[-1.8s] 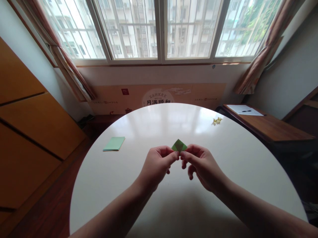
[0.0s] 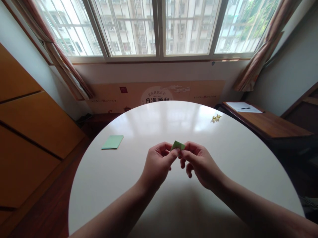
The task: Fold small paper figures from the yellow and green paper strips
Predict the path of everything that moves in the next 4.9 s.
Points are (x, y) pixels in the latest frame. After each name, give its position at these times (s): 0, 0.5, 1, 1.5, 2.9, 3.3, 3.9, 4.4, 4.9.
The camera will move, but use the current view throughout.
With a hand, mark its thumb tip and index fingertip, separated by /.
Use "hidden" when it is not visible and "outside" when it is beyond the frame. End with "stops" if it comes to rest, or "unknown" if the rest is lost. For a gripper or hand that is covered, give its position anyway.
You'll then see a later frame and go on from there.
small green folded paper figure: (178, 146) (180, 147) (179, 148) (176, 147) (178, 153) (181, 155) (180, 156) (179, 158) (180, 153)
left hand: (180, 149)/(179, 154) (181, 151)/(180, 153) (182, 150)/(181, 152) (180, 147)/(179, 151) (177, 149)/(178, 146) (181, 152)/(182, 152) (181, 151)/(180, 154) (180, 154)/(178, 155) (180, 150)/(182, 154)
right hand: (179, 153)/(181, 157) (181, 153)/(185, 155) (179, 155)/(180, 156) (176, 156)/(178, 158) (176, 151)/(176, 158) (180, 152)/(179, 159) (180, 155)/(175, 156) (180, 152)/(177, 155) (183, 149)/(182, 153)

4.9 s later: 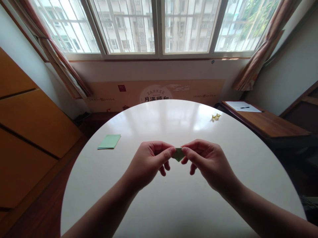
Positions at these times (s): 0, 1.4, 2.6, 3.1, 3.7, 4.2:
small green folded paper figure: (178, 154) (178, 160) (177, 165) (177, 163) (175, 162) (177, 160)
left hand: (177, 150)/(180, 154) (176, 157)/(175, 159) (174, 162)/(173, 163) (174, 161)/(172, 162) (174, 158)/(172, 163) (175, 154)/(176, 159)
right hand: (181, 150)/(180, 154) (177, 155)/(177, 159) (181, 163)/(182, 163) (182, 160)/(183, 162) (180, 160)/(178, 162) (179, 157)/(180, 161)

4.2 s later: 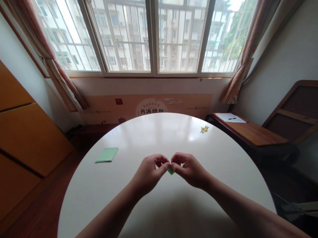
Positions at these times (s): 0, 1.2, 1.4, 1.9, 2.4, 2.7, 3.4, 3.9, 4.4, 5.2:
left hand: (169, 164)/(170, 168) (168, 162)/(170, 160) (171, 165)/(174, 161) (170, 164)/(174, 164) (169, 165)/(173, 164) (169, 167)/(173, 168) (170, 161)/(169, 164) (168, 162)/(169, 166) (168, 163)/(170, 168) (168, 165)/(171, 170)

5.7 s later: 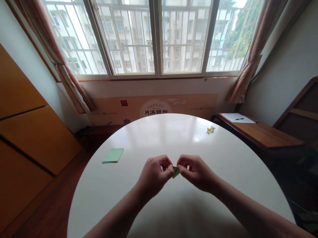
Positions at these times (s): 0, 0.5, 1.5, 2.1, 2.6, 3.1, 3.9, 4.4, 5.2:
small green folded paper figure: (176, 172) (177, 169) (176, 160) (176, 162) (177, 162) (177, 161) stops
left hand: (171, 167)/(172, 173) (172, 166)/(177, 165) (177, 156)/(172, 156) (172, 162)/(177, 158) (174, 164)/(176, 163) (175, 164)/(177, 160) (176, 163)/(177, 157) (176, 162)/(176, 156) (179, 162)/(176, 158)
right hand: (179, 169)/(179, 173) (182, 165)/(181, 169) (179, 158)/(177, 148) (179, 160)/(176, 147) (179, 159)/(178, 160) (180, 160)/(177, 159) (178, 163)/(177, 158) (180, 162)/(178, 156) (181, 161)/(181, 160)

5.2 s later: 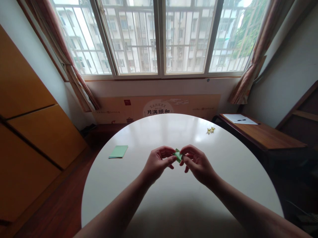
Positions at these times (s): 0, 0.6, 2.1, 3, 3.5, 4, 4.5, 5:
left hand: (179, 158)/(176, 154) (179, 158)/(179, 153) (175, 158)/(177, 152) (175, 153)/(175, 151) (175, 153)/(173, 152) (175, 153)/(174, 153) (173, 150)/(177, 150) (176, 154)/(174, 152)
right hand: (181, 157)/(181, 156) (181, 155)/(182, 155) (180, 156)/(182, 155) (181, 156)/(179, 154) (178, 160)/(174, 155) stops

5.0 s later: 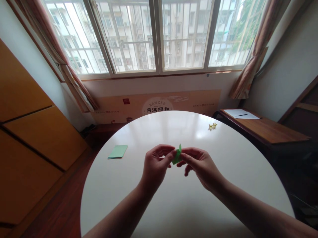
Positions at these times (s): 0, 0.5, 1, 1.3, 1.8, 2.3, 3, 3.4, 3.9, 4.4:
small green folded paper figure: (177, 155) (179, 154) (179, 152) (179, 152) (176, 155) (178, 156) (178, 162) (178, 160) (178, 158) (179, 158)
left hand: (177, 152)/(175, 151) (179, 153)/(175, 151) (178, 152)/(174, 149) (175, 153)/(176, 147) (168, 157)/(176, 154) (175, 154)/(178, 151) (177, 156)/(175, 157) (176, 152)/(174, 151) (174, 150)/(173, 150) (175, 153)/(176, 151)
right hand: (180, 156)/(176, 154) (182, 153)/(186, 152) (179, 154)/(184, 152) (180, 155)/(184, 152) (175, 161)/(181, 156) (180, 160)/(181, 152) (180, 165)/(179, 160) (180, 164)/(179, 157) (180, 162)/(180, 154) (180, 162)/(179, 155)

